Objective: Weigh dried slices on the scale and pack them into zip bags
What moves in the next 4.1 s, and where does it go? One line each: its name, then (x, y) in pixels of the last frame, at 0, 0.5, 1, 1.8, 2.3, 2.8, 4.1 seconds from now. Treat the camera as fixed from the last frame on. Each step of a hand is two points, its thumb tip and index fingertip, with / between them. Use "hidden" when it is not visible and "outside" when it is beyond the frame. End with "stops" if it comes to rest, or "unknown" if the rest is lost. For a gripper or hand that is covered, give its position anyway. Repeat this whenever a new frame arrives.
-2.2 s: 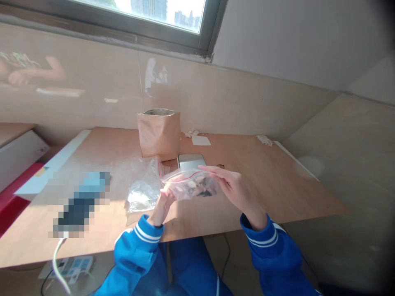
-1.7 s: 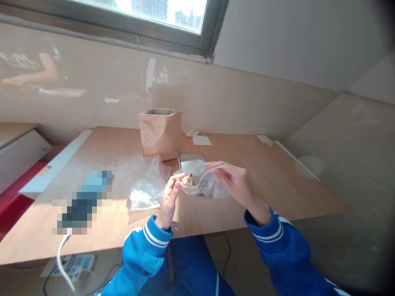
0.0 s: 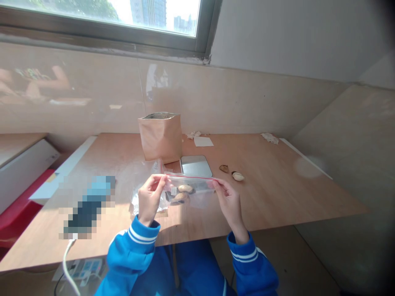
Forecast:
clear zip bag with red seal: (189, 192) (193, 193) (195, 197) (187, 202) (189, 207) (194, 207) (196, 213)
left hand: (167, 178)/(167, 179) (166, 178)/(169, 182) (171, 183)/(172, 188) (168, 189)/(168, 186) (170, 189)/(169, 188) (179, 193)/(179, 192) (184, 193)/(182, 192)
right hand: (214, 183)/(210, 181) (218, 181)/(210, 184) (222, 182)/(217, 183) (208, 186)/(202, 189) (212, 188)/(210, 192) (207, 188)/(203, 188) (202, 191)/(199, 190)

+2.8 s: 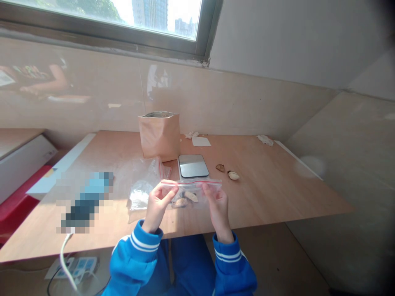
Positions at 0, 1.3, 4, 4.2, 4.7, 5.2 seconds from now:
clear zip bag with red seal: (190, 196) (191, 200) (240, 158) stops
brown dark-rimmed dried slice: (220, 168) (220, 168) (220, 168) (220, 168) (206, 158) (190, 156)
round pale dried slice: (233, 175) (233, 175) (233, 175) (233, 175) (218, 170) (201, 164)
left hand: (176, 188)/(176, 187) (181, 188)/(179, 187) (168, 179)/(182, 192) (161, 175)/(174, 188) (148, 177)/(159, 188) (138, 158)/(147, 158)
right hand: (203, 184)/(199, 184) (198, 187)/(195, 186) (254, 141)/(259, 146) (235, 157)/(234, 155) (206, 162)/(203, 158) (203, 153)/(200, 151)

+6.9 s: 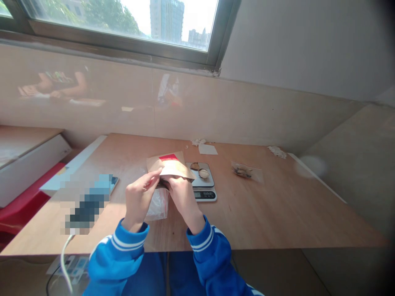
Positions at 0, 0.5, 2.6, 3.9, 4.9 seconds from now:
large dark-rimmed dried slice: hidden (182, 178) (205, 178) stops
small dark-edged dried slice: hidden hidden hidden (187, 175) (232, 190)
left hand: (159, 177)/(161, 171) (159, 173)/(161, 167) (160, 176)/(161, 170) (155, 165)/(155, 160) (156, 158)/(155, 154)

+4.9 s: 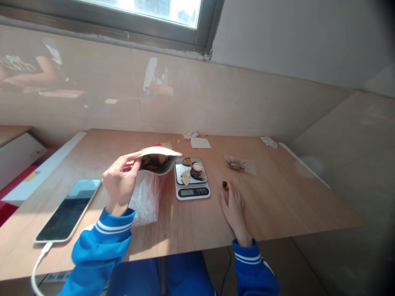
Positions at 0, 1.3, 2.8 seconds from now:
clear zip bag with red seal: hidden (146, 193) (162, 175)
brown kraft paper pouch: (157, 160) (151, 135) (151, 135)
left hand: (139, 158)/(139, 153) (157, 192)/(149, 197) (157, 167)/(160, 172)
right hand: (222, 193)/(228, 180) (226, 193)/(229, 181) (190, 178)/(187, 175)

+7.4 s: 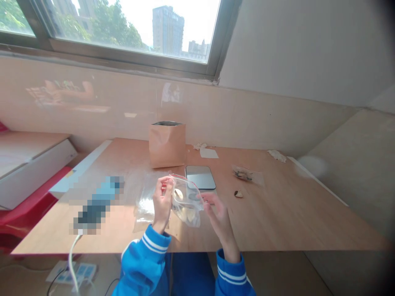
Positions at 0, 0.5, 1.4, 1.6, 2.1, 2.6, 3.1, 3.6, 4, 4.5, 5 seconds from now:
clear zip bag with red seal: (186, 201) (184, 201) (189, 208) (189, 210) (192, 211) (194, 211) (194, 209) (197, 211) (197, 212) (196, 212) (197, 215)
left hand: (171, 181)/(171, 181) (165, 188)/(163, 186) (172, 193)/(171, 191) (171, 196)/(169, 194) (175, 197)/(174, 196) (174, 197)/(174, 196) (180, 200)/(179, 198) (183, 201)/(182, 200) (187, 203)/(186, 200) (186, 204)/(183, 202) (192, 208)/(190, 207)
right hand: (205, 202)/(199, 198) (209, 198)/(202, 198) (216, 197)/(208, 194) (212, 202)/(209, 201) (218, 201)/(212, 197) (217, 199)/(212, 198) (212, 199)/(208, 197) (216, 199)/(212, 198) (210, 202)/(207, 199) (209, 202)/(206, 199) (206, 207)/(204, 205)

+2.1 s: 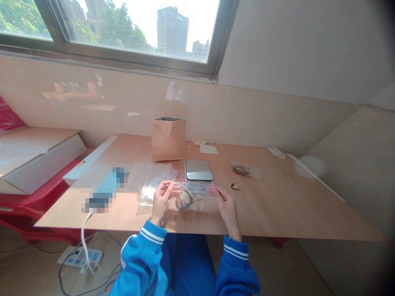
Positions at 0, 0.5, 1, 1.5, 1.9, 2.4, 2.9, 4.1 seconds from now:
left hand: (174, 183)/(174, 184) (174, 183)/(174, 184) (179, 186)/(179, 186) (181, 187)/(181, 187) (185, 189)/(184, 187) (184, 189)/(182, 189) (189, 193)/(188, 193) (194, 197)/(194, 197)
right hand: (213, 188)/(209, 186) (212, 186)/(209, 187) (209, 187)/(205, 186) (212, 186)/(209, 187) (206, 189)/(204, 187) (205, 189)/(204, 187) (202, 193)/(201, 192) (198, 193)/(198, 193)

